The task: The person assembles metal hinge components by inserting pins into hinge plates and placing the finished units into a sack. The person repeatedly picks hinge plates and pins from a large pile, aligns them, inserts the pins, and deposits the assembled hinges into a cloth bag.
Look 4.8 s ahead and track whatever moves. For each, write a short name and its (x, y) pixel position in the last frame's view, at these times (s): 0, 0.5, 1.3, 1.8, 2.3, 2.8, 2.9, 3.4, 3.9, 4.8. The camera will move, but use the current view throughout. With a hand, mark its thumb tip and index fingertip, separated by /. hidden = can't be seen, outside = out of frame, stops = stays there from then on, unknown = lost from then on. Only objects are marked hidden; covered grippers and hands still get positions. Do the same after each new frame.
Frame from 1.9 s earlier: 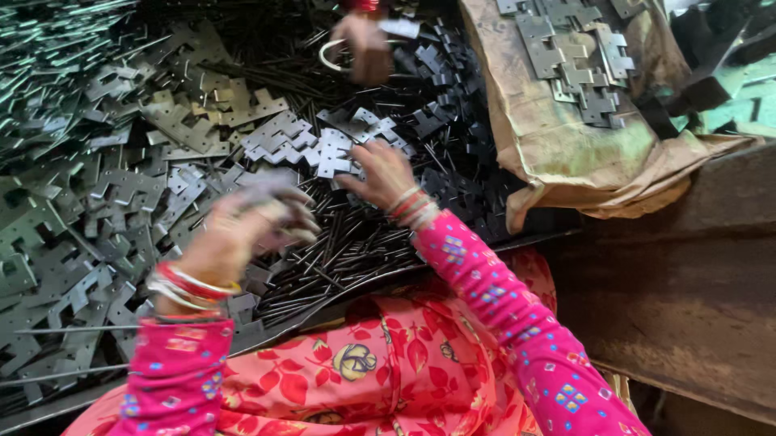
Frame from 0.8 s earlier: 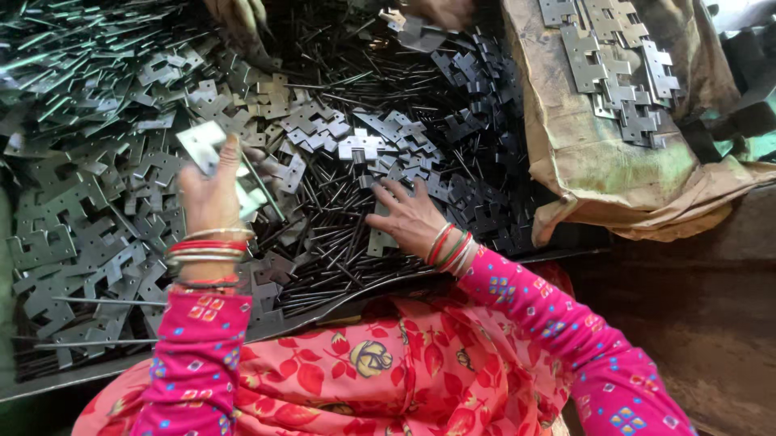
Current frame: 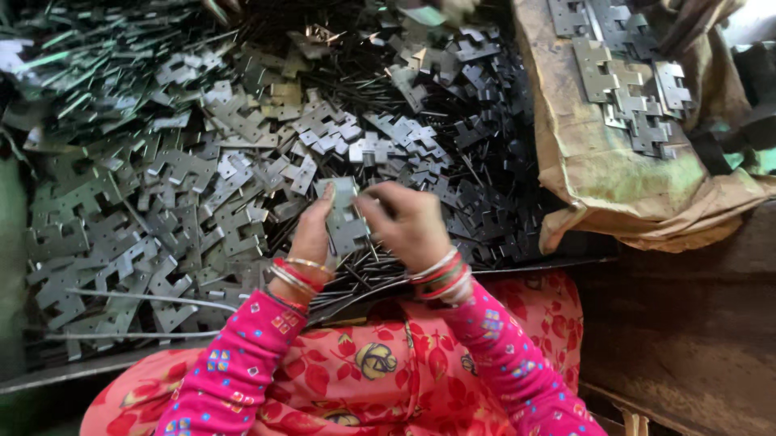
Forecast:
notched metal hinge plate: (338, 212) (357, 218) (571, 137) (579, 139) (588, 142) (588, 142) (588, 142) hidden hidden hidden
small tabbed hinge plate: (355, 220) (372, 221) (586, 146) (599, 145) (613, 143) (613, 143) (613, 143) hidden hidden hidden
steel hinge pin: (361, 220) (375, 209) hidden hidden (612, 154) (612, 154) (612, 154) hidden hidden hidden
notched metal hinge plate: hidden hidden hidden hidden hidden hidden hidden (241, 139) (222, 128) (295, 206)
small tabbed hinge plate: hidden hidden hidden hidden hidden (312, 178) (333, 181) (390, 244) (401, 222) (392, 227)
left hand: (321, 184)/(351, 188) (347, 183)/(350, 202) (326, 198)/(315, 155) (333, 204)/(317, 198) (268, 212)/(265, 216) (223, 162)/(218, 160) (228, 163)/(214, 159) (219, 124)/(239, 143) (239, 167)/(233, 106) (295, 221)/(283, 211)
right hand: (361, 204)/(364, 197) (378, 233)/(370, 219) (556, 160)/(560, 151) (566, 163)/(598, 145) (298, 200)/(316, 180) (325, 190)/(333, 184) (355, 186)/(356, 177) (416, 213)/(406, 215) (399, 223)/(407, 214) (396, 233)/(402, 221)

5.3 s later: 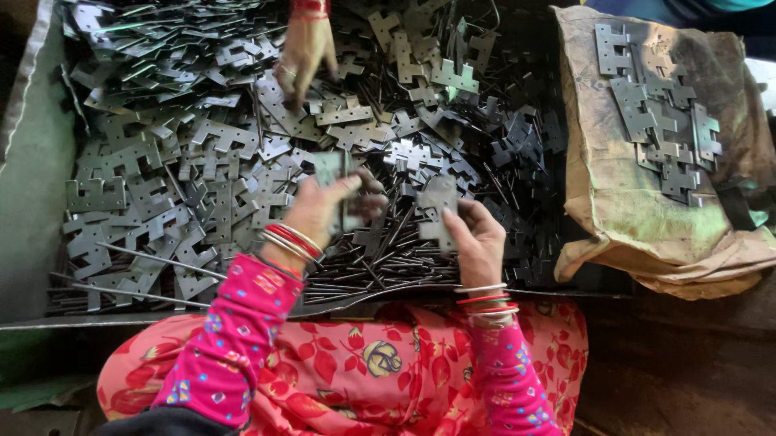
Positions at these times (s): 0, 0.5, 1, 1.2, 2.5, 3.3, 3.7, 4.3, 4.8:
notched metal hinge plate: (332, 188) (365, 215) (411, 234) (410, 232) hidden (666, 203) stops
small tabbed hinge plate: (438, 211) (384, 219) (426, 232) (429, 231) hidden (686, 205) stops
steel hinge pin: (344, 191) (380, 203) (435, 224) hidden hidden (699, 217) stops
notched metal hinge plate: hidden hidden hidden hidden (360, 197) (336, 202) (341, 193) (389, 228) (422, 234)
small tabbed hinge plate: hidden hidden hidden hidden hidden (423, 219) (439, 192) (404, 228) (440, 234)
steel hinge pin: hidden hidden hidden hidden hidden hidden (354, 198) (408, 215) (443, 226)
left hand: (352, 178)/(365, 177) (359, 186)/(385, 186) (305, 177)/(304, 167) (324, 190)/(315, 168) (345, 152)/(375, 172) (340, 220)/(327, 211) (352, 169)/(369, 172) (380, 189)/(404, 211) (346, 211)/(334, 200)
right hand: (447, 212)/(447, 204) (401, 219)/(405, 204) (420, 241)/(420, 232) (421, 243)/(423, 234) (630, 205)/(660, 198) (440, 216)/(436, 212) (449, 212)/(454, 194) (402, 236)/(400, 219) (430, 242)/(431, 230)

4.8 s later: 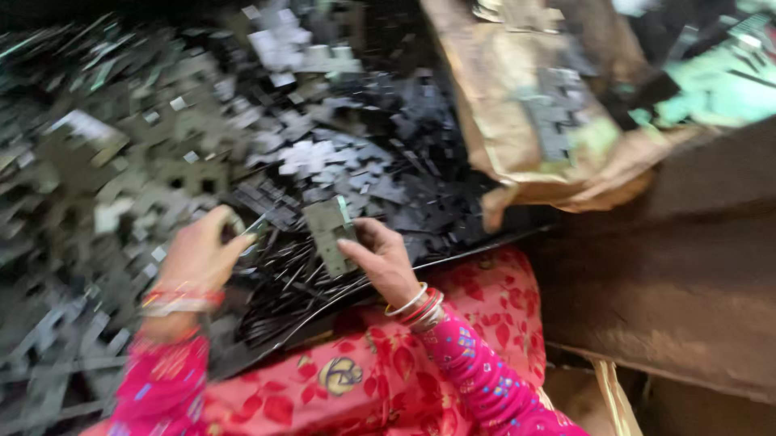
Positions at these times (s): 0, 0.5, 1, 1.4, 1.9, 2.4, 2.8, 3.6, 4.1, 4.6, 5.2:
notched metal hinge plate: (327, 236) (539, 61) (523, 60) hidden hidden hidden hidden hidden hidden hidden hidden
small tabbed hinge plate: (346, 230) (557, 56) (537, 60) hidden hidden hidden hidden hidden hidden hidden hidden
steel hinge pin: (347, 220) (440, 146) (541, 65) hidden hidden hidden hidden hidden hidden hidden hidden
notched metal hinge plate: hidden (147, 198) (285, 244) (184, 221) (271, 218) (174, 212) (268, 232) (303, 241) (411, 135) (514, 51) hidden
small tabbed hinge plate: hidden hidden (311, 153) (306, 157) (308, 197) (339, 214) (277, 222) (316, 234) (434, 131) (541, 48) hidden
steel hinge pin: hidden hidden hidden hidden hidden hidden hidden (324, 221) (435, 111) (529, 41) hidden
notched metal hinge plate: hidden hidden hidden hidden hidden hidden hidden hidden (127, 178) (263, 230) (194, 205)
left hand: (250, 237)/(234, 230) (114, 173)/(132, 176) (294, 224)/(319, 234) (133, 175)/(185, 199) (273, 230)/(264, 231) (185, 180)/(190, 178) (239, 203)/(287, 203) (197, 202)/(183, 193) (147, 165)/(136, 180) (268, 236)/(260, 220) (183, 182)/(211, 185)
right hand: (342, 240)/(340, 226) (542, 54)/(552, 44) (392, 148)/(402, 139) (301, 179)/(306, 147) (312, 224)/(329, 188) (340, 209)/(347, 200) (279, 233)/(283, 213) (322, 249)/(317, 234) (434, 152)/(436, 139) (524, 54)/(556, 41) (332, 208)/(338, 195)

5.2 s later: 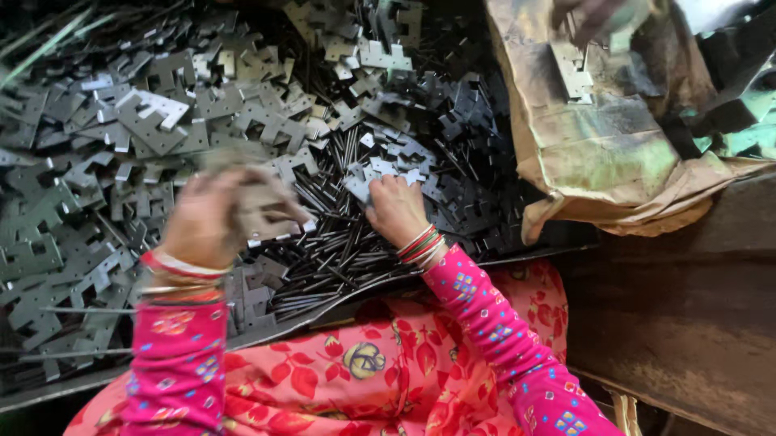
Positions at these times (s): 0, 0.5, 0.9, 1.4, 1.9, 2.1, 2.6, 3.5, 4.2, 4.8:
notched metal hinge plate: (249, 194) (346, 218) (278, 193) (315, 222) (348, 230) (380, 206) (598, 108) (598, 91) hidden hidden
small tabbed hinge plate: hidden (410, 204) (406, 201) (335, 221) (366, 225) (398, 202) (615, 111) (612, 92) hidden hidden
steel hinge pin: hidden hidden (288, 193) (331, 209) (367, 220) (399, 191) (477, 161) (616, 106) hidden hidden
notched metal hinge plate: hidden (266, 233) (266, 233) (266, 233) (296, 224) (293, 215) (281, 188) (325, 216) (179, 172) (312, 197)
small tabbed hinge plate: hidden hidden hidden hidden hidden hidden hidden (367, 184) (362, 185) (411, 202)
steel hinge pin: hidden hidden hidden hidden hidden hidden hidden hidden (240, 140) (321, 179)
left hand: (243, 170)/(267, 176) (335, 222)/(335, 214) (289, 174)/(305, 182) (314, 198)/(336, 199) (306, 208)/(289, 204) (291, 227)/(277, 210) (270, 164)/(280, 151) (330, 233)/(310, 224) (218, 151)/(216, 150) (323, 179)/(340, 183)
right hand: (368, 207)/(375, 195) (415, 213)/(424, 212) (418, 195)/(417, 194) (350, 220)/(352, 208) (374, 232)/(373, 222) (404, 213)/(402, 199) (619, 105)/(650, 98) (371, 204)/(377, 183) (361, 207)/(360, 196) (421, 190)/(421, 173)

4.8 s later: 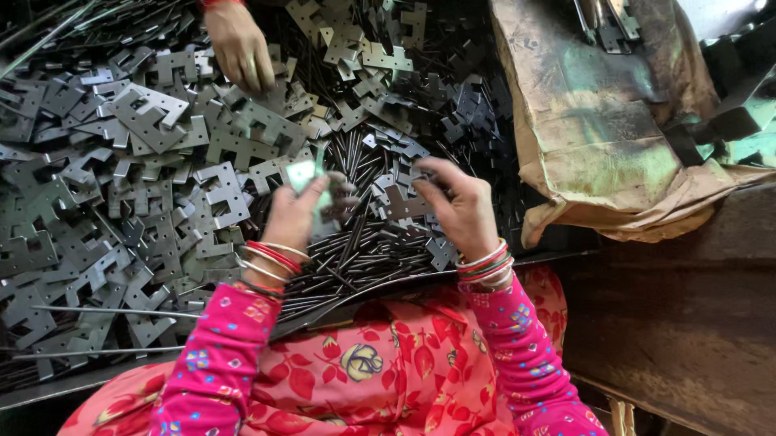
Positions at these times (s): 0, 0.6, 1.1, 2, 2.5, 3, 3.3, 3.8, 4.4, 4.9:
notched metal hinge plate: (310, 194) (349, 233) (372, 223) (606, 89) (606, 89) (606, 89) (606, 89) hidden hidden hidden
small tabbed hinge plate: (410, 200) (366, 229) (389, 219) (620, 91) (620, 91) (620, 91) (620, 91) hidden hidden hidden
steel hinge pin: (320, 176) (362, 217) (390, 207) hidden hidden (624, 103) (624, 103) hidden hidden hidden
notched metal hinge plate: hidden (283, 170) (300, 166) (393, 227) (187, 171) (330, 186) (339, 196) (305, 193) (343, 204) (385, 221)
small tabbed hinge plate: hidden hidden hidden hidden (409, 186) (412, 191) (412, 193) (407, 192) (364, 203) (402, 215)
steel hinge pin: hidden hidden hidden hidden hidden hidden hidden (327, 184) (360, 191) (406, 210)
left hand: (322, 176)/(339, 180) (350, 198)/(378, 206) (319, 189)/(293, 163) (378, 235)/(375, 219) (123, 127)/(179, 144) (321, 195)/(321, 185) (323, 197)/(327, 196) (316, 173)/(332, 174) (342, 185)/(370, 188) (274, 172)/(254, 138)
right hand: (419, 188)/(420, 172) (385, 171)/(390, 153) (384, 233)/(381, 224) (589, 110)/(623, 103) (389, 207)/(421, 194) (404, 208)/(419, 194) (402, 207)/(418, 196) (403, 189)/(412, 177) (368, 222)/(363, 207) (394, 230)/(390, 221)

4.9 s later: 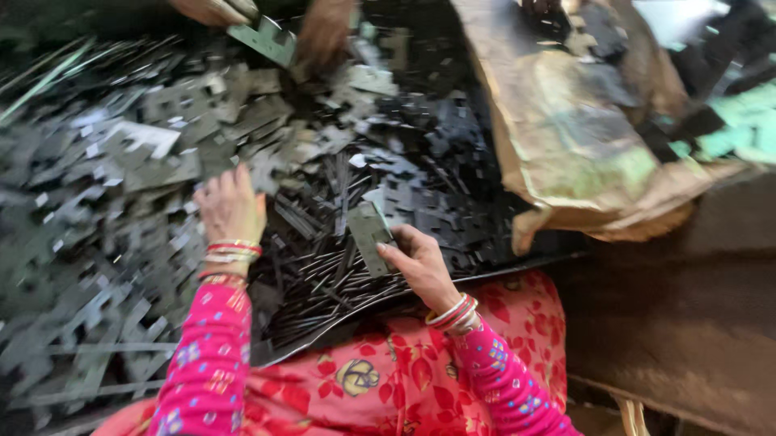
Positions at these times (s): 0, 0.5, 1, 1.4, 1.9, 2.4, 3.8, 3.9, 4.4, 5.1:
notched metal hinge plate: (369, 237) (603, 90) (581, 99) stops
small tabbed hinge plate: (384, 230) (494, 161) (595, 99) stops
steel hinge pin: (386, 225) (454, 188) (527, 147) (590, 113) (590, 113) (590, 113) hidden hidden hidden hidden
notched metal hinge plate: hidden (304, 179) (283, 182) (266, 185) (304, 200) (277, 184) (372, 230) (373, 230) (547, 103) (551, 110)
small tabbed hinge plate: hidden hidden hidden (372, 204) (391, 201) (408, 236) (387, 226) (388, 226) (563, 109) (566, 107)
steel hinge pin: hidden hidden hidden hidden hidden (300, 180) (387, 212) (398, 205) (460, 170) (568, 108)
notched metal hinge plate: hidden hidden hidden hidden hidden hidden hidden hidden (229, 159) (336, 206)
left hand: (263, 198)/(241, 166) (300, 187)/(294, 178) (276, 194)/(295, 169) (286, 185)/(279, 177) (293, 207)/(300, 200) (286, 164)/(294, 172) (229, 216)/(217, 216) (247, 211)/(225, 218) (178, 169)/(214, 172) (345, 214)/(347, 215)
right hand: (379, 245)/(376, 236) (594, 90)/(610, 87) (412, 181)/(422, 174) (369, 214)/(380, 207) (418, 185)/(420, 191) (410, 221)/(405, 208) (381, 237)/(380, 229) (380, 235)/(380, 226) (548, 127)/(555, 119) (370, 215)/(387, 204)

